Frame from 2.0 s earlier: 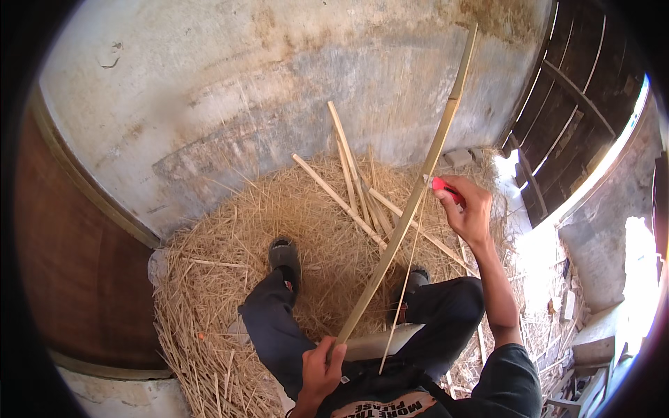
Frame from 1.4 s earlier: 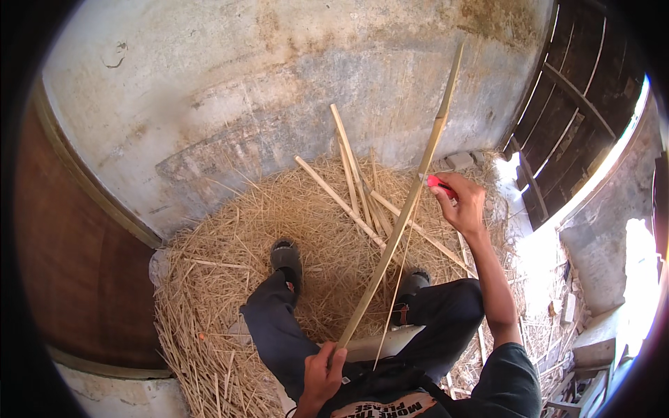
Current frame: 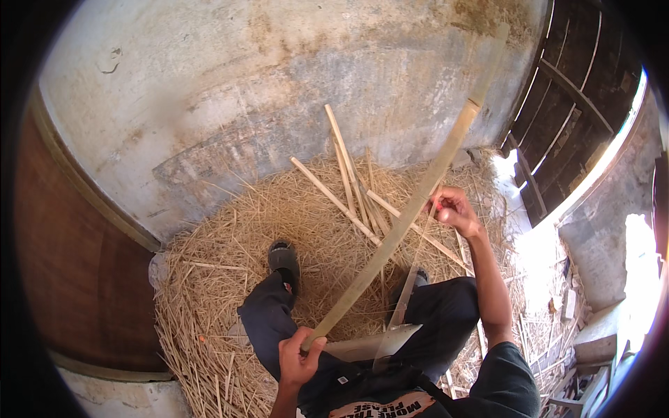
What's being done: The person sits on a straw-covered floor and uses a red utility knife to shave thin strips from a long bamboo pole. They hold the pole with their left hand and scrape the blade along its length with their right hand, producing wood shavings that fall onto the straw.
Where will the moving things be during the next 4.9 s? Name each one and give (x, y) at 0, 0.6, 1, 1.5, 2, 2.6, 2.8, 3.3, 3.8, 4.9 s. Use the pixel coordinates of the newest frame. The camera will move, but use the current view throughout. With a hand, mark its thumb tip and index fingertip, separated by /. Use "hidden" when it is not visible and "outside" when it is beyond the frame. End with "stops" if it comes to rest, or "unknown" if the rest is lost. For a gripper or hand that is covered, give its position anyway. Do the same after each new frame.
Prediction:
long flat bamboo slat: (431, 180) (397, 174) (382, 171) (381, 195) (391, 223) (369, 259) (356, 268) (207, 235) (360, 179) (389, 175)
red utility knife: (440, 207) (424, 180) (400, 198) (407, 219) (456, 202) (430, 235) (448, 219) (523, 164) (414, 229) (375, 266)
long thin bamboo sliver: (408, 287) (382, 284) (382, 284) (382, 284) (382, 284) (382, 284) (382, 284) (382, 284) (382, 284) hidden
left hand: (323, 337)/(316, 341) (300, 333)/(292, 332) (354, 305)/(325, 276) (328, 288)/(323, 264) (316, 316)/(312, 292) (287, 341)/(288, 320) (267, 345)/(269, 327) (219, 327)/(217, 314) (316, 314)/(332, 300) (344, 308)/(356, 293)
right hand: (438, 212)/(426, 209) (398, 184)/(393, 178) (379, 204)/(376, 203) (401, 223)/(383, 216) (436, 209)/(427, 214) (435, 257)/(431, 268) (452, 247)/(441, 257) (511, 168)/(514, 170) (402, 235)/(401, 221) (369, 276)/(374, 259)

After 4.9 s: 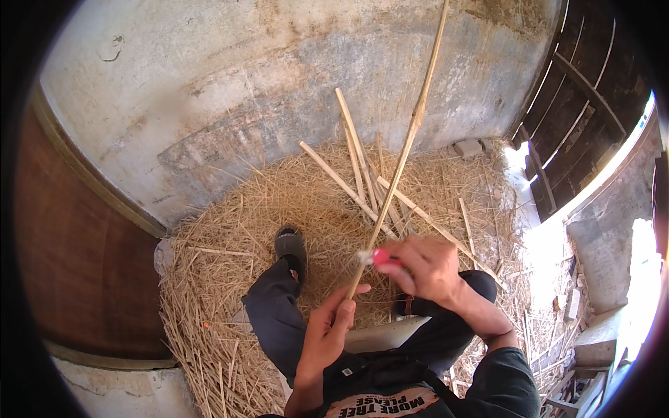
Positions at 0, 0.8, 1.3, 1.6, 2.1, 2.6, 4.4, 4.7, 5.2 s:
long flat bamboo slat: (401, 162) (402, 200) (374, 195) (385, 204) (385, 225) (393, 255) (384, 241) (385, 250) (386, 250)
red utility knife: (385, 258) (413, 218) (419, 248) (429, 215) (410, 236) (432, 246) (437, 241) (413, 256) (408, 263)
left hand: (352, 301)/(364, 285) (352, 326)/(367, 316) (334, 316)/(328, 300) (338, 314)/(326, 298) (325, 320)/(317, 301) (314, 334)/(310, 312) (354, 296)/(355, 272) (357, 302)/(358, 277) (361, 305)/(361, 282)
right hand: (378, 268)/(385, 250) (405, 227)/(415, 211) (405, 256)/(406, 248) (402, 220)/(397, 201) (411, 240)/(397, 231) (432, 269)/(429, 272) (423, 252)/(426, 226) (398, 274)/(408, 243) (396, 275)/(407, 248)

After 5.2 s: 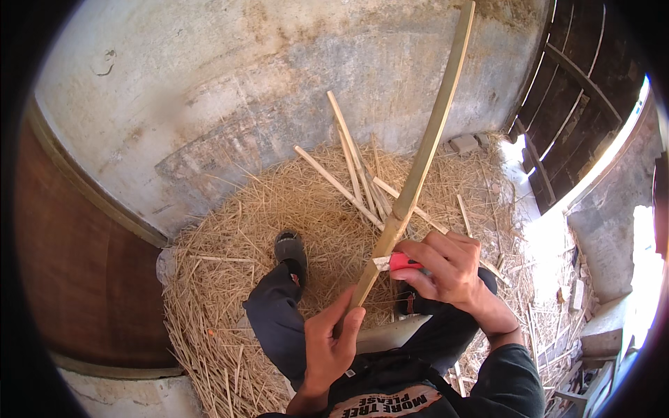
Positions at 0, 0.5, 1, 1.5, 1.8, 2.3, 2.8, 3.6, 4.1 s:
long flat bamboo slat: (380, 251) (377, 253) (381, 254) (367, 248) (359, 244) (373, 251) (372, 254) (365, 254) (374, 254)
red utility knife: (402, 262) (397, 254) (398, 257) (400, 245) (396, 254) stops
left hand: (358, 306)/(357, 283) (353, 311)/(360, 294) (353, 313)/(366, 300) (347, 310)/(351, 293) (346, 304)/(344, 286) (350, 311)/(362, 295) (350, 316)/(359, 303) (348, 313)/(353, 298) (348, 312)/(361, 301)
right hand: (391, 275)/(400, 247) (388, 266)/(400, 242) (386, 267)/(401, 243) (384, 260)/(391, 237) (381, 268)/(390, 243) (384, 267)/(394, 242) (380, 268)/(392, 244) (380, 262)/(392, 239) (384, 261)/(395, 239)

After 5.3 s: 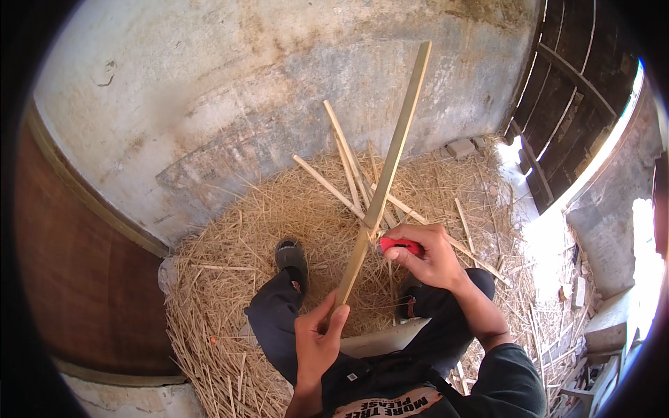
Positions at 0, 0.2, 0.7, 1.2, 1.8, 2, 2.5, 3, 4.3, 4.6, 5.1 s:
long flat bamboo slat: (360, 252) (358, 251) (361, 249) (362, 254) (376, 256) (380, 257) (371, 249) (364, 244) (379, 255) (378, 256) (399, 232)
red utility knife: (398, 246) (393, 243) (401, 246) (410, 253) (411, 259) (427, 247) (448, 228) (411, 245) (399, 254) (403, 256) (418, 223)
left hand: (346, 307)/(345, 293) (345, 305)/(338, 291) (342, 306)/(334, 288) (352, 301)/(346, 287) (358, 306)/(353, 291) (362, 309)/(358, 293) (348, 304)/(352, 288) (346, 299)/(350, 283) (361, 309)/(367, 303) (359, 314)/(363, 305) (368, 322)/(369, 305)
right hand: (382, 260)/(384, 243) (383, 254)/(387, 236) (382, 262)/(386, 242) (382, 251)/(394, 222) (406, 258)/(400, 238) (409, 257)/(408, 239) (427, 245)/(430, 241) (398, 257)/(403, 235) (386, 263)/(395, 242) (387, 267)/(395, 246) (419, 230)/(403, 237)

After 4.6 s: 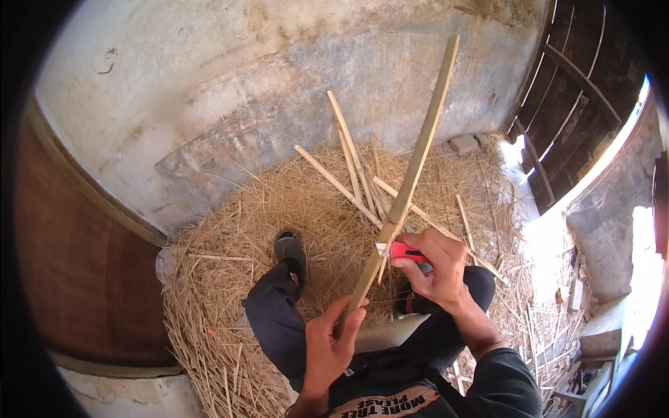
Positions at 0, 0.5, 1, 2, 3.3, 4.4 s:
long flat bamboo slat: (379, 251) (401, 227) (395, 212) (405, 208) (395, 230) (394, 227)
red utility knife: (406, 252) (421, 218) (394, 257) (418, 224) (422, 221) (420, 218)
left hand: (359, 310)/(362, 301) (367, 318)/(369, 301) (351, 313)/(359, 296) (358, 318)/(365, 301) (353, 324)/(352, 308) (342, 307)/(361, 311)
right hand: (388, 263)/(398, 241) (423, 226)/(405, 232) (384, 268)/(390, 248) (403, 233)/(412, 217) (408, 224)/(418, 209) (406, 225)/(415, 215)

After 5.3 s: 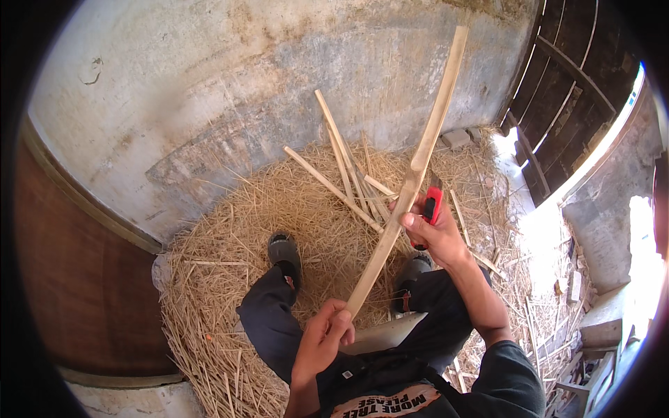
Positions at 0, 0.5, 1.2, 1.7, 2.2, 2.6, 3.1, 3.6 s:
long flat bamboo slat: (401, 210) (370, 188) (372, 179) (374, 187) (375, 217) (379, 215) (378, 213) (428, 183)
red utility knife: (432, 207) (387, 262) (366, 286) (377, 261) (404, 209) (403, 216) (396, 241) (455, 183)
left hand: (346, 310)/(355, 320) (343, 301)/(348, 305) (347, 295)/(350, 299) (352, 301)/(348, 303) (351, 320)/(348, 323) (350, 320)/(347, 325) (355, 308)/(348, 308) (336, 352)/(317, 327)
right hand: (401, 219)/(392, 208) (377, 272)/(382, 248) (362, 294)/(363, 269) (370, 269)/(375, 250) (394, 219)/(401, 201) (403, 210)/(391, 222) (372, 251)/(365, 237) (434, 177)/(416, 177)

